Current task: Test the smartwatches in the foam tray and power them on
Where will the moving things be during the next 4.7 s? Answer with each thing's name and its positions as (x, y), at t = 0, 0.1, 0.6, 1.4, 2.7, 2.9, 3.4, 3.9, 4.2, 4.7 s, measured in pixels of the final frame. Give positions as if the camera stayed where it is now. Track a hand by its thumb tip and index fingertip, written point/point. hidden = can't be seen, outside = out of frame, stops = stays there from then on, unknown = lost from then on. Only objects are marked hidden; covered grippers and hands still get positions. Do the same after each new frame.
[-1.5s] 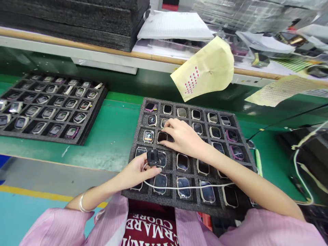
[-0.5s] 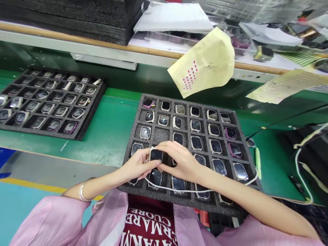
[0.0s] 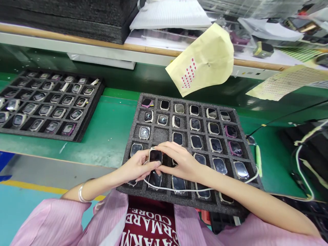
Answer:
black charging dock with white cable: hidden hidden hidden hidden hidden hidden (155, 154) (156, 154) (164, 157) (168, 159)
silver smartwatch: (156, 157) (156, 157) (153, 161) (156, 156) (153, 163) (154, 156) (164, 135) (163, 123) stops
silver smartwatch: (177, 139) (177, 139) (177, 139) (177, 139) (177, 139) (177, 139) (178, 135) (178, 131) (177, 140) (172, 154)
left hand: (162, 161)/(159, 163) (162, 162)/(159, 162) (156, 167)/(159, 172) (163, 167)/(154, 165) (157, 164)/(156, 172) (159, 158)/(157, 168) (163, 160)/(160, 162) (164, 162)/(162, 160) (173, 169)/(171, 164) (183, 175)/(178, 162)
right hand: (157, 166)/(153, 151) (156, 166)/(153, 152) (159, 163)/(152, 153) (155, 163)/(151, 148) (158, 169)/(151, 152) (158, 167)/(151, 150) (163, 143)/(160, 130) (170, 136)/(171, 128) (178, 146)/(179, 136) (177, 163)/(173, 149)

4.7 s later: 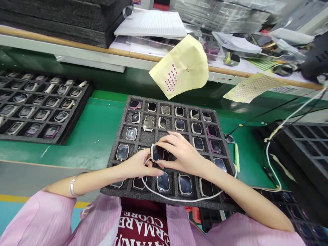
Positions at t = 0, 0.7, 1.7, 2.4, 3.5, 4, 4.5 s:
black charging dock with white cable: (152, 156) hidden (156, 155) (159, 157) hidden hidden hidden
silver smartwatch: (157, 152) (154, 154) (163, 138) (167, 139) stops
silver smartwatch: hidden hidden hidden (182, 141) (173, 154) (175, 156) (181, 161)
left hand: (165, 170)/(162, 159) (162, 158)/(155, 162) (165, 169)/(161, 163) (167, 172)/(164, 167) (181, 159)/(172, 160) (183, 162)/(177, 163) (185, 170)/(181, 171)
right hand: (160, 160)/(157, 147) (154, 161)/(152, 148) (162, 144)/(163, 134) (181, 145)/(179, 137) (173, 161)/(171, 149) (175, 166)/(171, 147) (185, 175)/(177, 154)

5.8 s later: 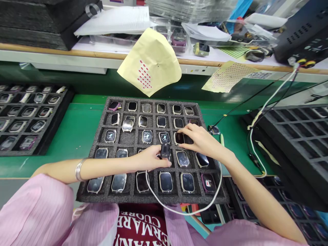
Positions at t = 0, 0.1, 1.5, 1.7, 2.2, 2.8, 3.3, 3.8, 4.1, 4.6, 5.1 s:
silver smartwatch: (179, 138) (182, 139) (165, 153) (165, 154) (166, 163) (166, 151) (165, 154) (167, 151) (167, 155) (169, 153) (165, 153)
left hand: (171, 163)/(170, 158) (172, 161)/(169, 156) (173, 157)/(163, 161) (171, 158)/(164, 164) (170, 171)/(168, 175) (171, 156)/(163, 161) (169, 159)/(160, 166) (171, 159)/(167, 161) (172, 163)/(169, 162) (169, 147)/(166, 166) (168, 152)/(162, 168)
right hand: (180, 144)/(179, 133) (180, 145)/(181, 135) (162, 163)/(162, 147) (162, 166)/(162, 148) (172, 173)/(165, 159) (165, 161)/(162, 142) (164, 162)/(161, 145) (164, 158)/(164, 143) (165, 159)/(165, 146) (163, 163)/(163, 147) (162, 167)/(159, 145)

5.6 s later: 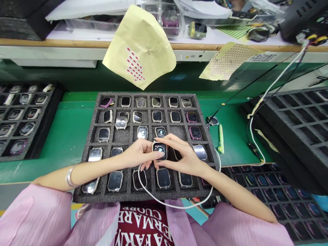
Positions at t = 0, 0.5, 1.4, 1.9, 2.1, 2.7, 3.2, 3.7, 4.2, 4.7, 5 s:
black charging dock with white cable: hidden hidden (160, 147) hidden hidden hidden hidden hidden (160, 153) (165, 157) (176, 160)
silver smartwatch: (160, 151) (160, 148) (181, 133) stops
purple smartwatch: (195, 133) (195, 133) (195, 132) (161, 147) (158, 146) (159, 152) (160, 153) (160, 153) (198, 130) (196, 134) (196, 134)
silver smartwatch: (200, 152) (200, 152) (200, 152) (200, 152) (200, 152) (200, 152) (200, 152) (200, 152) (200, 152) (202, 155) (209, 157)
left hand: (165, 153)/(156, 164) (165, 152)/(159, 157) (165, 160)/(164, 152) (168, 162)/(166, 151) (165, 152)/(164, 148) (165, 157)/(156, 159) (168, 159)/(161, 158) (164, 158)/(163, 156) (167, 167)/(165, 159) (175, 172)/(171, 164) (187, 176)/(180, 165)
right hand: (158, 163)/(154, 139) (158, 158)/(156, 139) (194, 137)/(192, 127) (165, 153)/(162, 140) (158, 152)/(157, 141) (157, 163)/(156, 144) (158, 165)/(158, 146) (159, 161)/(158, 145) (192, 141)/(193, 125) (204, 163)/(198, 149) (205, 166)/(204, 151)

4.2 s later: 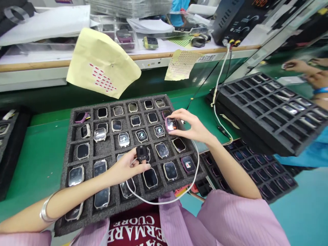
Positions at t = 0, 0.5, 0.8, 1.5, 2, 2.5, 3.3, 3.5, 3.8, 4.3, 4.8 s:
black charging dock with white cable: (142, 153) (146, 156) (156, 156) hidden hidden hidden (152, 157) (146, 157) (145, 159) hidden hidden
silver smartwatch: (179, 144) (179, 146) (182, 145) (153, 153) (155, 161) (155, 160) hidden hidden hidden (180, 144) (180, 144)
silver smartwatch: (161, 150) (161, 150) (161, 150) hidden hidden hidden (161, 152) (163, 151) (151, 158) (142, 159) (143, 160)
left hand: (149, 165)/(148, 158) (157, 167)/(154, 161) (167, 168)/(162, 160) (162, 159)/(158, 159) (163, 168)/(155, 167) (164, 165)/(158, 166) (162, 170)/(159, 159) (155, 169)/(152, 159) (154, 173)/(153, 160) (153, 160)/(146, 163) (153, 163)/(146, 165)
right hand: (167, 136)/(165, 121) (182, 152)/(175, 141) (182, 155)/(179, 142) (153, 163)/(151, 151) (155, 170)/(153, 155) (154, 172)/(151, 154) (167, 158)/(162, 146) (165, 159)/(162, 147) (155, 166)/(151, 150) (144, 164)/(141, 154) (143, 168)/(141, 156)

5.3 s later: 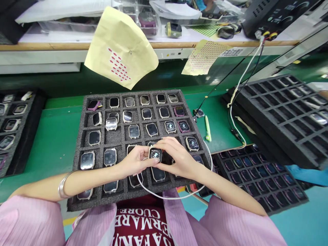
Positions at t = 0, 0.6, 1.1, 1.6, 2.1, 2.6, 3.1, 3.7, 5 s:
black charging dock with white cable: hidden hidden (142, 153) (138, 149) hidden hidden hidden hidden (113, 163)
silver smartwatch: (155, 154) (155, 157) (173, 146) stops
silver smartwatch: hidden hidden (153, 149) (153, 148) (135, 153) (134, 156) (135, 156) (136, 158) hidden
silver smartwatch: (131, 149) (131, 149) (131, 149) (131, 149) (131, 149) (131, 149) (131, 149) (131, 149) (122, 156)
left hand: (165, 158)/(158, 160) (165, 163)/(156, 164) (151, 164)/(150, 159) (143, 163)/(144, 156) (142, 158)/(141, 158) (142, 160)/(141, 161) (143, 160)/(142, 161) (142, 162)/(142, 162) (119, 179)/(121, 169)
right hand: (154, 163)/(153, 150) (154, 166)/(153, 151) (174, 151)/(171, 139) (153, 153)/(154, 143) (136, 160)/(132, 146) (135, 166)/(134, 150) (136, 168)/(134, 149) (136, 168)/(135, 151) (124, 163)/(120, 151)

